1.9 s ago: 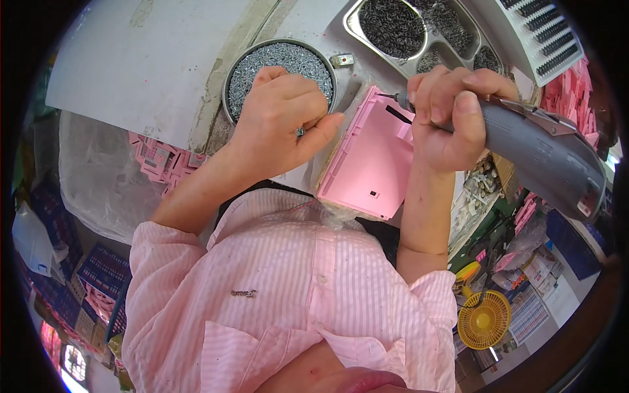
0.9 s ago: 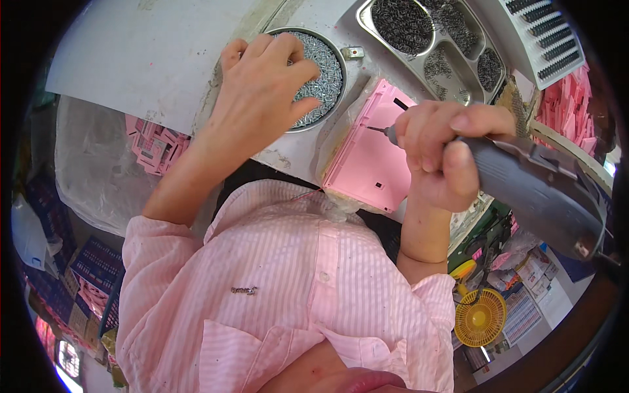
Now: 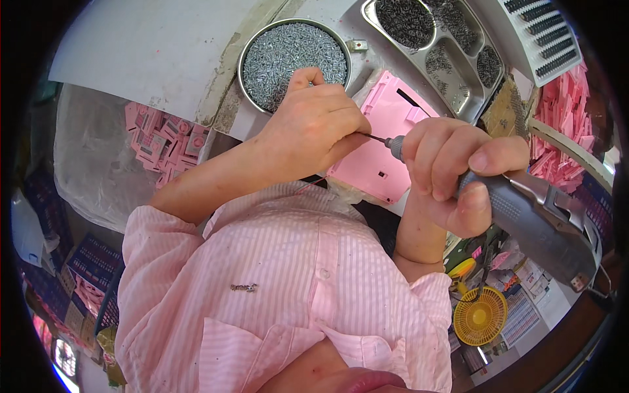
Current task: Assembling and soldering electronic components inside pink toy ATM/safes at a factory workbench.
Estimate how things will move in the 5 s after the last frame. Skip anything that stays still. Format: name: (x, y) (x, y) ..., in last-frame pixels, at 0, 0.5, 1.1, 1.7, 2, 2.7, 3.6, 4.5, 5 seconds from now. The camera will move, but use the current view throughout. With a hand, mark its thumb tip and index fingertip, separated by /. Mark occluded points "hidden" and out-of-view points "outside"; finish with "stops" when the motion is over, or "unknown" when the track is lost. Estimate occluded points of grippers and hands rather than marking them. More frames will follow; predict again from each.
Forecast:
gray electric screwdriver: (521, 211) (453, 254) (533, 308) (565, 233) (561, 224) (565, 199) (584, 147) (580, 127) (571, 138)
pink toy safe door with closed back: (385, 138) (385, 138) (383, 158) hidden hidden hidden hidden hidden hidden
left hand: (358, 139)/(365, 131) (324, 152)/(355, 149) (439, 136)/(452, 126) (160, 3)/outside unknown
right hand: (478, 202)/(484, 157) (371, 225)/(388, 205) (522, 345)/(548, 317) (547, 224)/(548, 185) (544, 210)/(546, 186) (548, 173)/(544, 164) (561, 117)/(559, 115) (556, 99)/(553, 97) (552, 108)/(548, 107)

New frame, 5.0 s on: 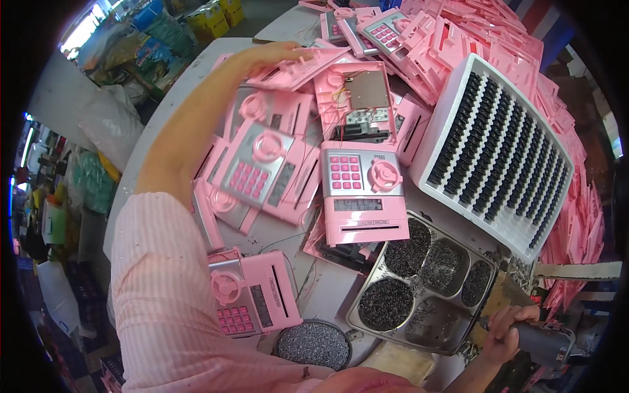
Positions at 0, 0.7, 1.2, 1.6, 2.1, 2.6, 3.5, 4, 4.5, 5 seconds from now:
gray electric screwdriver: (536, 341) (550, 358) (551, 356) (548, 359) (548, 360) (552, 365) (552, 365) (549, 368) (550, 372) (556, 358)
pink plastic back cover: (298, 67) (266, 194) (490, 53) (490, 53) (490, 53) (490, 53) (490, 53) (490, 53) hidden hidden
pink plastic back cover: hidden hidden hidden hidden hidden hidden (389, 65) (493, 36) (604, 185) (559, 232)
pink keypad door panel: (389, 34) (389, 34) (389, 34) (389, 34) (374, 37) (413, 184) (398, 202) stops
pink keypad door panel: (267, 172) (168, 263) hidden hidden hidden hidden hidden hidden hidden hidden
left hand: (312, 55)/(308, 55) (282, 168)/(281, 115) outside (364, 19)/(334, 23) (343, 19)/(325, 10) (378, 233)/(447, 198) (403, 54)/(379, 40) outside (589, 177)/(601, 143) outside
right hand: (513, 331)/(520, 314) (526, 345)/(534, 324) (523, 343)/(531, 324) (522, 350)/(528, 333) (525, 351)/(531, 332) (527, 352)/(536, 331) (527, 353)/(535, 335) (522, 356)/(531, 341) (522, 361)/(533, 342) (532, 365)/(554, 316)

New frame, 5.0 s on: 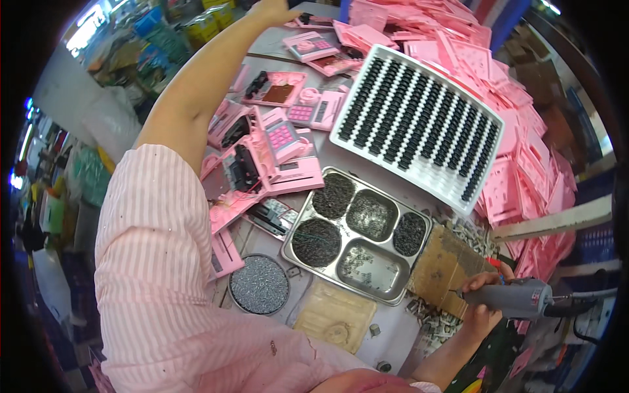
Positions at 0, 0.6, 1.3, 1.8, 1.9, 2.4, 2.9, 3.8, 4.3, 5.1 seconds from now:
gray electric screwdriver: (511, 298) (502, 301) (506, 298) (502, 298) (499, 296) (497, 289) (493, 290) (479, 227) stops
pink keypad door panel: (239, 79) (239, 79) (239, 79) (239, 79) (239, 79) (223, 78) (220, 63) (200, 301) (195, 335) (296, 380)
pink keypad door panel: (311, 45) (308, 45) (196, 118) (230, 178) (236, 184) (235, 192) stops
pink keypad door panel: (334, 64) (334, 64) (208, 175) (237, 230) (242, 240) (257, 244) stops
pink keypad door panel: hidden hidden hidden (248, 311) (248, 311) (248, 311) (248, 311) (248, 295) (217, 300) (221, 339)
left hand: (291, 11)/(281, 5) (317, 34)/(317, 38) (168, 122)/(185, 118) (202, 200)/(202, 177) (205, 205)/(206, 183) (215, 97)/(214, 82) (203, 70)/(198, 72) (187, 315)/(197, 312) (171, 333)/(185, 322) (298, 362)/(275, 348)
right hand: (480, 308)/(503, 260) (475, 311)/(492, 272) (484, 298)/(495, 259) (475, 295)/(488, 256) (474, 292)/(487, 253) (468, 285)/(482, 248) (461, 286)/(487, 250) (253, 318)/(264, 283) (226, 322)/(227, 292) (345, 358)/(300, 345)

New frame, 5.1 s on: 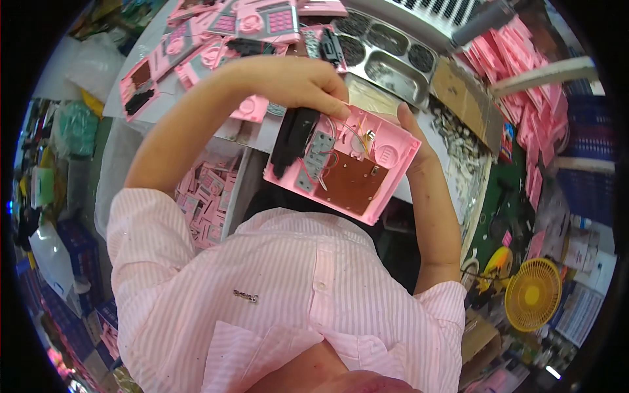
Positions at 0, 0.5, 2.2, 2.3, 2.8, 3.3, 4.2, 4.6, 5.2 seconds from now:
pink keypad door panel: (342, 162) (394, 127) (367, 123) stops
pink keypad door panel: (251, 108) (269, 113) hidden hidden hidden hidden hidden hidden hidden
left hand: (347, 119)/(316, 115) (280, 144)/(254, 95) (369, 148)/(369, 136) (371, 148)/(372, 136) (370, 145)/(369, 141) (354, 153)/(359, 144) (357, 173)/(369, 161) (361, 182)/(377, 166) (373, 155)/(380, 150)
right hand: (399, 102)/(342, 113) (432, 140)/(411, 122) (384, 123)/(388, 128) (393, 125)/(392, 128) (389, 145)/(388, 131) (386, 168)/(386, 158) (384, 176)/(383, 167) (411, 155)/(406, 154) (408, 184)/(402, 192)

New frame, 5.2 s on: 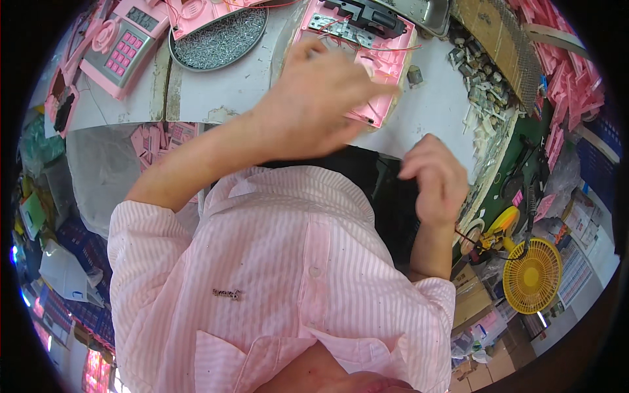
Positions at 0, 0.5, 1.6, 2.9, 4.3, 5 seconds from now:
left hand: (362, 109)/(375, 101) (327, 115)/(340, 102) (284, 153)/(279, 148) (290, 120)/(293, 108) (310, 106)/(325, 100) outside
right hand: (416, 166)/(405, 169) (370, 128)/(378, 121) (298, 117)/(304, 105) unknown

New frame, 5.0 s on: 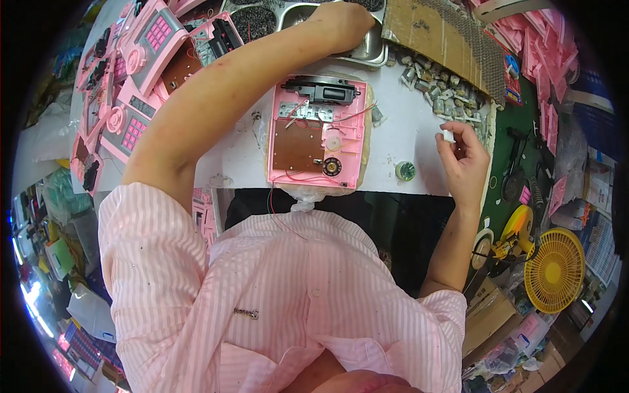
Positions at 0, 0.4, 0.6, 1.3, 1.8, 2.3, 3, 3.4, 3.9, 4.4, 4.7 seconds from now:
white plastic latch: (447, 136) (409, 134) (355, 156) (430, 159) (428, 163) (361, 147) (354, 146) stops
small metal spring: hidden hidden (330, 144) (423, 147) (412, 151) (344, 142) hidden hidden hidden hidden hidden
small silver motor: hidden hidden hidden hidden hidden hidden hidden (432, 93) (413, 120) (451, 131) (456, 142)
left hand: (354, 30)/(350, 29) (345, 91)/(353, 85) (315, 130)/(321, 125) (335, 160)/(331, 142) (351, 146)/(341, 140) (312, 174)/(317, 162) (325, 179)/(331, 158) (321, 181)/(335, 153) (397, 122)/(391, 119) (444, 28)/(439, 22) (455, 28)/(449, 24)
right hand: (441, 137)/(444, 129) (404, 147)/(417, 124) (360, 169)/(373, 150) (436, 169)/(431, 150) (434, 172)/(431, 153) (372, 157)/(377, 139) (353, 154)/(352, 140) (423, 92)/(433, 85) (406, 139)/(418, 108) (440, 144)/(455, 116) (446, 155)/(461, 127)

